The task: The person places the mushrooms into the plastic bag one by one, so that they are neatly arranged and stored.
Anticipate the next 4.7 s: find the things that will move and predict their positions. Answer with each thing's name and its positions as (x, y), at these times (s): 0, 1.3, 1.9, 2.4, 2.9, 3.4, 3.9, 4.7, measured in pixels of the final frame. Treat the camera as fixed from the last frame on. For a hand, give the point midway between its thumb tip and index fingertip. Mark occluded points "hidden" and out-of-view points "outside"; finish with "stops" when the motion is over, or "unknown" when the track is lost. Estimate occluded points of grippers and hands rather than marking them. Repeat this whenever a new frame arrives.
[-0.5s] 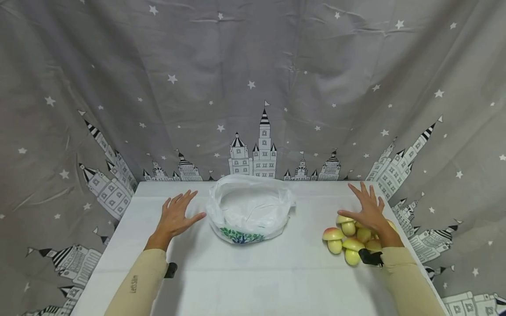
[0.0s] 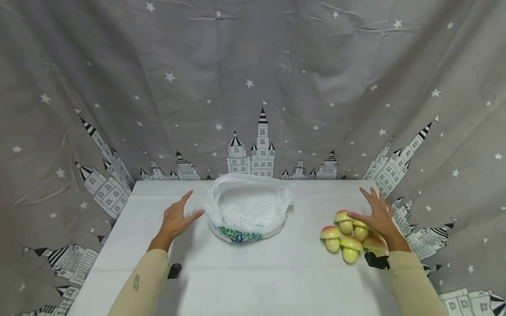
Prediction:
yellow toy mushroom: (381, 227) (381, 227) (381, 227) (380, 227) (380, 227) (382, 225) (385, 218) (363, 205)
left hand: (189, 200) (195, 204) stops
right hand: (345, 199) (368, 219) (369, 223) (370, 223) (372, 222) (374, 220) (378, 213) (355, 199)

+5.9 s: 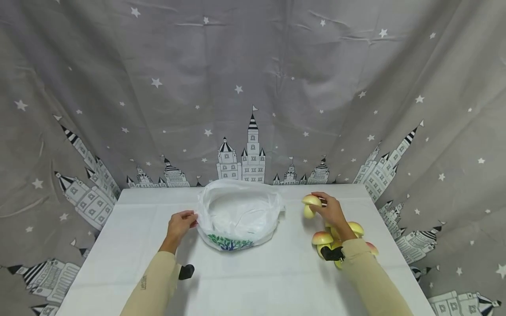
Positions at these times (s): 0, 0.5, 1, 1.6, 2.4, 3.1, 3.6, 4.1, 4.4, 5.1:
yellow toy mushroom: (311, 205) (297, 202) (282, 200) (271, 202) (258, 202) (247, 204) (237, 211) (227, 219) (225, 224) (222, 225)
right hand: (301, 198) (287, 197) (273, 196) (262, 196) (250, 196) (240, 198) (228, 205) (219, 215) (216, 219) (216, 219)

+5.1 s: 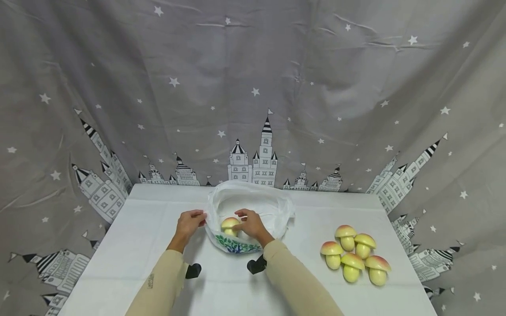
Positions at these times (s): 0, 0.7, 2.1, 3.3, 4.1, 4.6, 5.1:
yellow toy mushroom: (332, 254) (332, 254) (332, 254) (335, 253) (331, 248) (325, 241) (317, 236)
right hand: (225, 220) (241, 215) (312, 232) (321, 246) (320, 239) (313, 233) (306, 228)

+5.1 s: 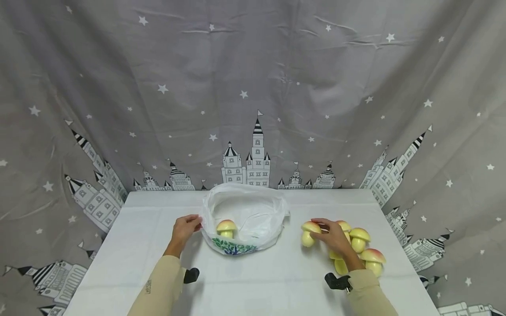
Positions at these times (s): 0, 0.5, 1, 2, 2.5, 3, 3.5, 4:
yellow toy mushroom: (310, 233) (300, 228) (287, 222) (264, 219) (256, 221) (250, 223) (246, 228) (245, 229)
right hand: (301, 225) (293, 222) (280, 216) (255, 213) (246, 214) (240, 217) (235, 222) (234, 224)

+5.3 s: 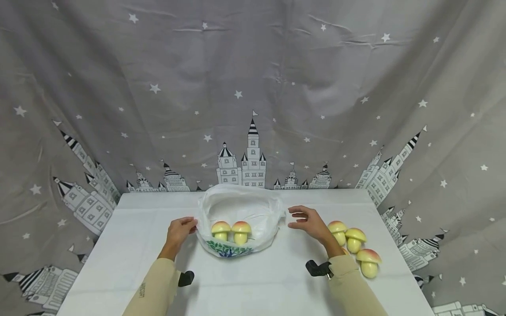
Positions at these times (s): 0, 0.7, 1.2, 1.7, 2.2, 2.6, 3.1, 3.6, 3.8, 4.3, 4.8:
yellow toy mushroom: (339, 261) (339, 261) (339, 261) (342, 262) (341, 262) (338, 261) (339, 260) (336, 260) (332, 257) (324, 251) (316, 241)
right hand: (279, 216) (309, 235) (319, 243) (325, 252) (328, 255) (326, 255) (327, 254) (325, 252) (323, 250) (314, 243) (306, 234)

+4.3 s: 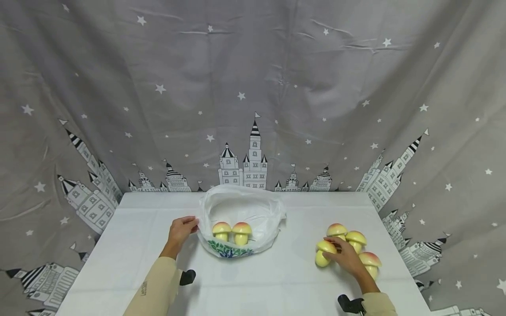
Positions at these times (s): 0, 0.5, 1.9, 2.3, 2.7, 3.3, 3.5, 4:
yellow toy mushroom: (324, 252) (317, 243) (288, 223) (278, 221) (269, 218) (262, 223) (260, 225) (261, 229)
right hand: (314, 244) (307, 236) (280, 218) (270, 216) (261, 213) (252, 219) (250, 220) (251, 225)

